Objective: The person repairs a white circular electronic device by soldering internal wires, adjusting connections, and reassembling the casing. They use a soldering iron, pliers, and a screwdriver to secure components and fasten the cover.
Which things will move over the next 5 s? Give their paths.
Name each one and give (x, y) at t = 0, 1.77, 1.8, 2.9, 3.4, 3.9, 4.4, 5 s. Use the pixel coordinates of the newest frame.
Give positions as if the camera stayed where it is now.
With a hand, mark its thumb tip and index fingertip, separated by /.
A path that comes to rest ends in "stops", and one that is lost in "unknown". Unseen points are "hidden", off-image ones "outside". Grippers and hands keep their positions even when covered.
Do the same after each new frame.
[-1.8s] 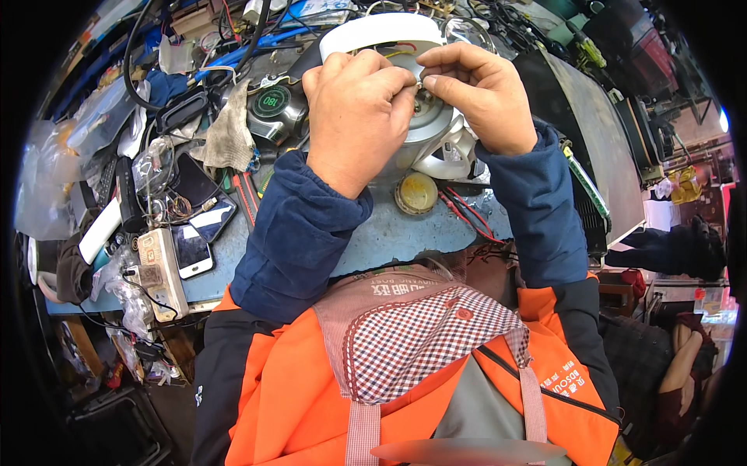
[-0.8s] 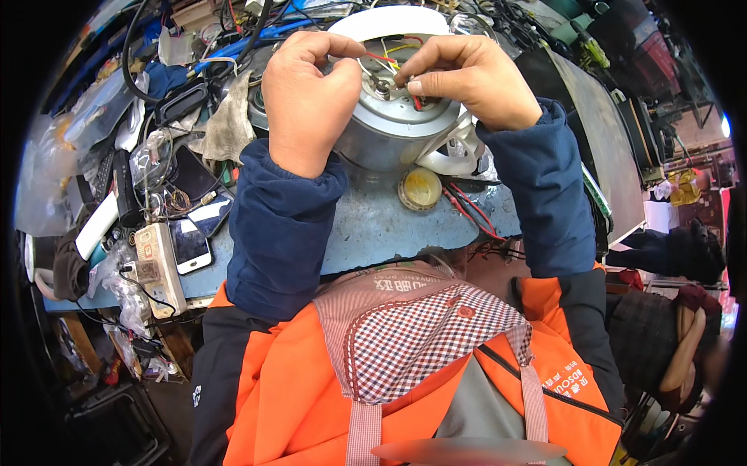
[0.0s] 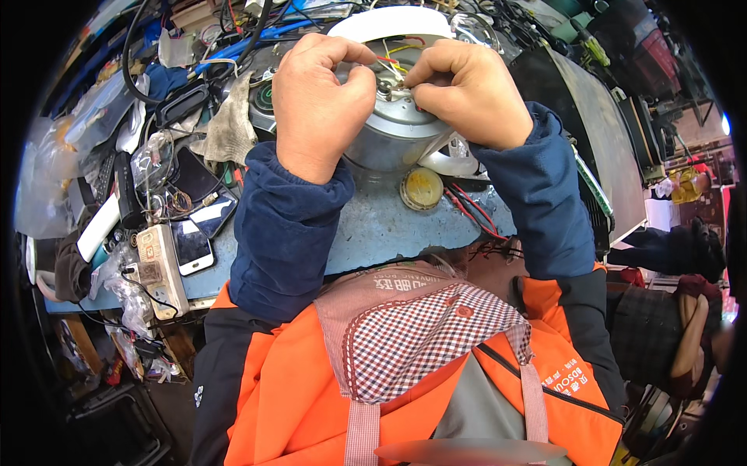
glass kettle with metal base and white handle: (393, 130) (391, 102) (393, 102) (386, 101) (388, 99) stops
soldering iron with yellow collar and clear handle: (587, 181) (587, 181) (587, 181) (587, 181) (587, 181) (609, 194) (585, 218) (588, 216)
left hand: (357, 72)/(369, 59) (399, 71)/(390, 53) (401, 73)/(390, 53) (406, 62)/(399, 52) (416, 67)/(404, 58) (383, 57)/(385, 47) (370, 50)/(375, 39) (389, 62)/(390, 49)
right hand: (420, 91)/(409, 81) (475, 118)/(476, 93) (475, 119)/(477, 95) (448, 125)/(449, 108) (553, 180)/(552, 176) (601, 194)/(602, 187) (572, 207)/(575, 212) (578, 219)/(587, 215)

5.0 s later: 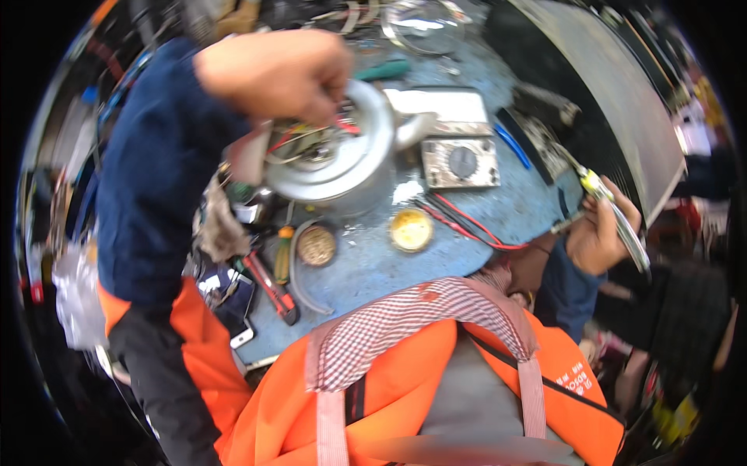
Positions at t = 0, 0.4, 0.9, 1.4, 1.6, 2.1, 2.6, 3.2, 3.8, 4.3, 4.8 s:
soldering iron with yellow collar and clear handle: (607, 207) (434, 207) (390, 198) (392, 194) (390, 194) (388, 197) (388, 204) (390, 205) (392, 207) (480, 204) (630, 186)
left hand: (319, 120)/(315, 103) (333, 117)/(326, 105) (341, 117)/(343, 103) (344, 121)/(338, 104) (343, 120)/(339, 104) (339, 122)/(336, 105) (340, 124)/(336, 106) (341, 128)/(334, 108) (338, 124)/(337, 106) stops
right hand: (602, 200)/(612, 190) (470, 199)/(499, 169) (437, 183)/(449, 152) (433, 178)/(448, 149) (433, 178)/(449, 149) (430, 183)/(441, 153) (429, 187)/(436, 162) (431, 188)/(443, 162) (430, 193)/(441, 166) (497, 196)/(529, 173) (632, 182)/(644, 173)

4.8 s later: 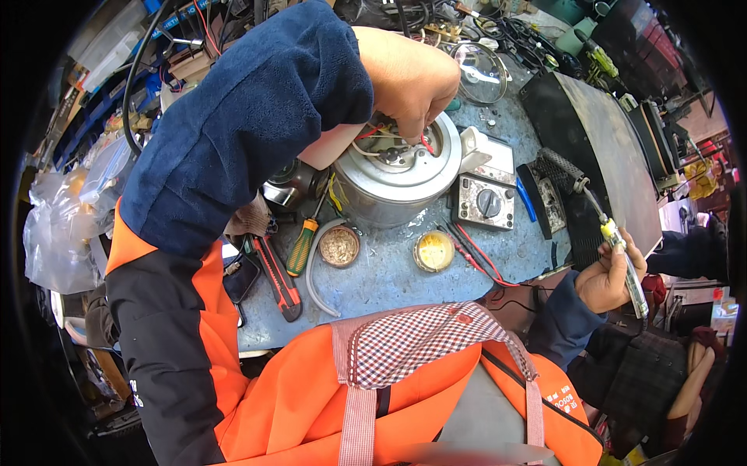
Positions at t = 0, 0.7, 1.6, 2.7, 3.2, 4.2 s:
glass kettle with metal base and white handle: (394, 171) (396, 171) (393, 170) (419, 175) (386, 168) (393, 171)
round white plastic base cover: (329, 144) (329, 144) (329, 144) (329, 144) (363, 102) (370, 87)
soldering iron with yellow collar and clear handle: (619, 250) (605, 224) (596, 223) stops
left hand: (404, 140)/(408, 118) (407, 140)/(409, 117) (402, 137)/(405, 119) outside (354, 138)/(372, 89) (350, 135)/(381, 114)
right hand: (619, 249)/(629, 243) (600, 207)/(602, 204) (596, 217)/(590, 209) (555, 219)/(556, 204) (456, 143)/(431, 128) (430, 145)/(416, 133)

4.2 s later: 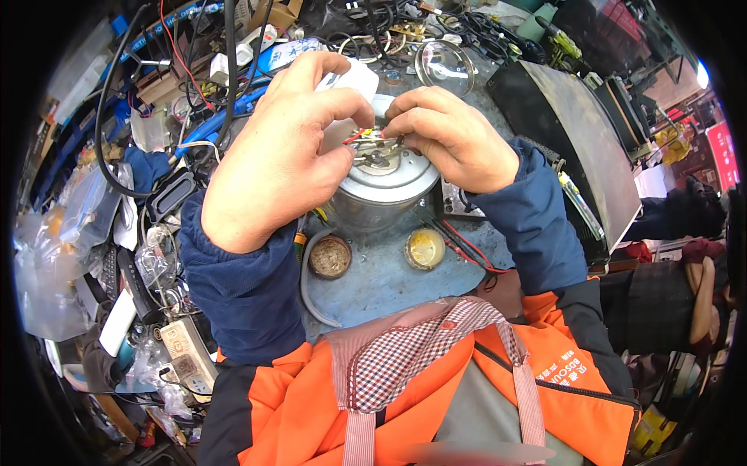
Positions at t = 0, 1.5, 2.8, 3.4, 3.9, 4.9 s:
round white plastic base cover: (348, 93) (326, 110) (364, 115) (356, 110) (363, 130) (363, 137)
left hand: (333, 143)/(362, 119) (319, 156)/(308, 88) (349, 172)/(340, 87) (332, 117)/(324, 78) (366, 194)/(329, 94) (356, 146)/(324, 90)
right hand: (411, 145)/(397, 134) (485, 162)/(483, 152) (430, 146)/(425, 103) (421, 144)/(419, 97) (430, 154)/(426, 100) (440, 140)/(423, 109)

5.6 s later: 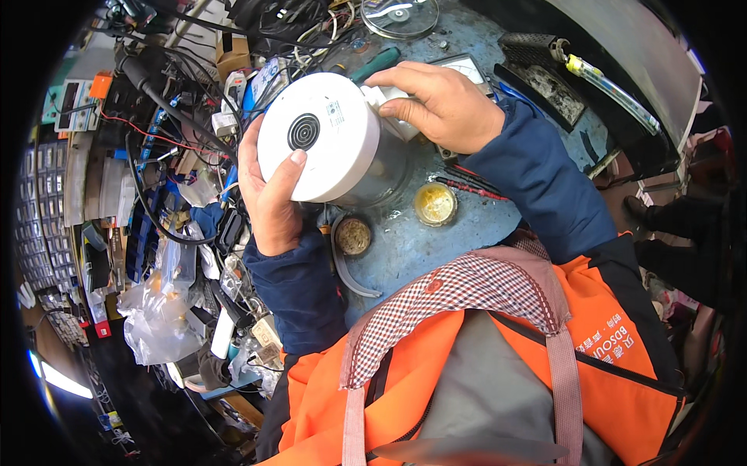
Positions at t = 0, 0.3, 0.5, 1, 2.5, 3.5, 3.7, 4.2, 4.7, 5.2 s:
glass kettle with metal base and white handle: (356, 161) (353, 155) (353, 159) (353, 160) (342, 160) (342, 119) (339, 125) (347, 115) (340, 141) (338, 139)
round white plastic base cover: (317, 135) (313, 134) (312, 138) (314, 140) (322, 136) (308, 86) (303, 93) (301, 96) (304, 109) (305, 106)
left hand: (296, 154)/(268, 117) (287, 150)/(268, 105) (286, 153)/(270, 103) (288, 155)/(277, 99) (292, 145)/(280, 115) (266, 86)/(265, 72) (253, 97)/(254, 88) (394, 139)/(295, 106) (407, 173)/(368, 164) (393, 163)/(354, 160)
right hand: (381, 110)/(370, 85) (378, 127)/(371, 98) (378, 139)/(372, 108) (376, 151)/(378, 117) (378, 167)/(357, 76) (321, 73)/(305, 51) (319, 77)/(303, 57) (321, 76)/(302, 57) (330, 133)/(282, 86) (354, 137)/(285, 75)

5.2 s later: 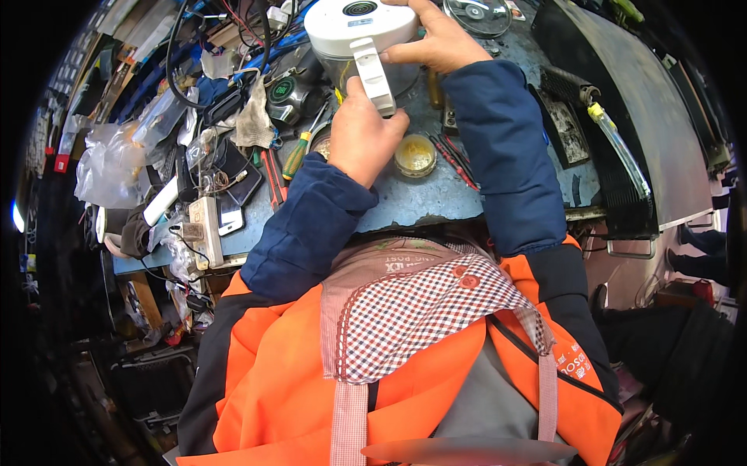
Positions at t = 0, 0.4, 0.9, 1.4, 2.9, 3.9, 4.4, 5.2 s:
glass kettle with metal base and white handle: (368, 63) (368, 66) (365, 66) (363, 67) (363, 57) (358, 33) (368, 51) (371, 70)
round white plastic base cover: (361, 20) (359, 20) (355, 21) (360, 22) (370, 14) outside (371, 11) (367, 23)
left hand: (400, 110)/(368, 91) (401, 113)/(371, 92) (320, 13)/(310, 1) (328, 21)/(331, 6) (348, 26)/(354, 6) (338, 0)/outside (355, 41)/(368, 19) (347, 20)/(346, 13)
right hand: (383, 60)/outside (378, 23)/outside (372, 13)/outside (376, 50)/(414, 27) (363, 97)/(386, 53) (342, 66)/(366, 34) (358, 110)/(386, 66) (408, 20)/(398, 3)

